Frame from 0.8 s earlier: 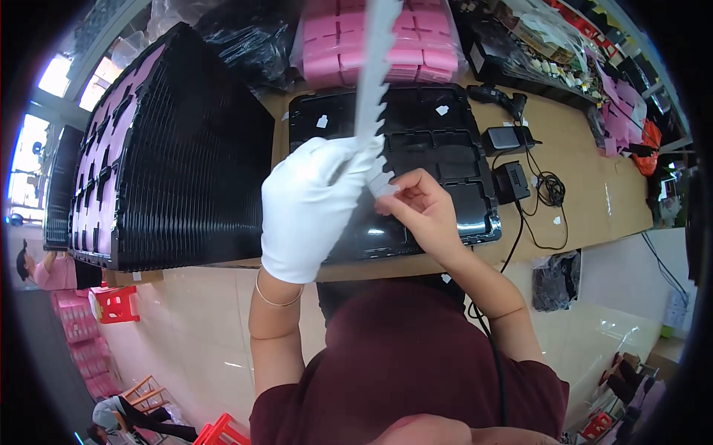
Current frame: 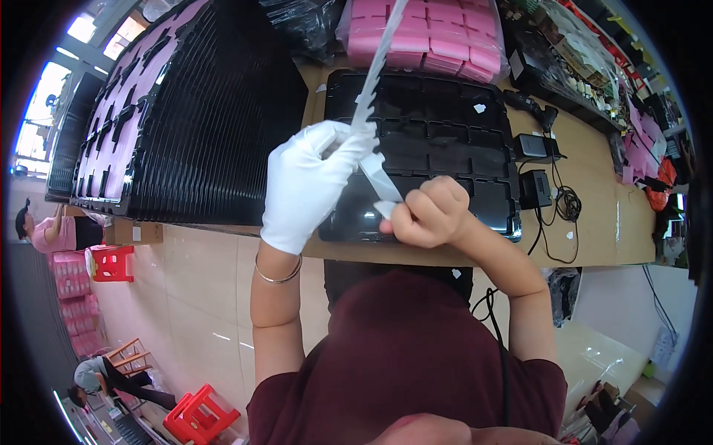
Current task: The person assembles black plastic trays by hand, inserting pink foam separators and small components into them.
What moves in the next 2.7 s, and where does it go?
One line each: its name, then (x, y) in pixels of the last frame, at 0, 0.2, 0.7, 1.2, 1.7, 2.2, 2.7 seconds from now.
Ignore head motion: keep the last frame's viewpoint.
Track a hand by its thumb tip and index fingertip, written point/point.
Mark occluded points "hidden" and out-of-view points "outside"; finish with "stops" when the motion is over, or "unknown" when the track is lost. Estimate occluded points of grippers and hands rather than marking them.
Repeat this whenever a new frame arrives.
long white label backing strip: (377, 69) (354, 69) (364, 73) (444, 65) stops
small white sticker: (384, 208) (369, 219) (359, 204) (359, 204) hidden hidden hidden
small white sticker: hidden hidden (469, 193) (489, 207) (485, 211) (485, 211) hidden
left hand: (362, 136)/(353, 139) (355, 116)/(347, 121) (363, 125)/(354, 123) (357, 128)/(346, 100) (370, 197)/(369, 184) (375, 209)/(377, 197) (363, 201)/(366, 190)
right hand: (378, 206)/(401, 204) (356, 216)/(370, 206) (459, 188)/(476, 184) (482, 212)/(496, 204) (490, 206)/(495, 203) (491, 208)/(495, 205) (523, 120)/(513, 117)

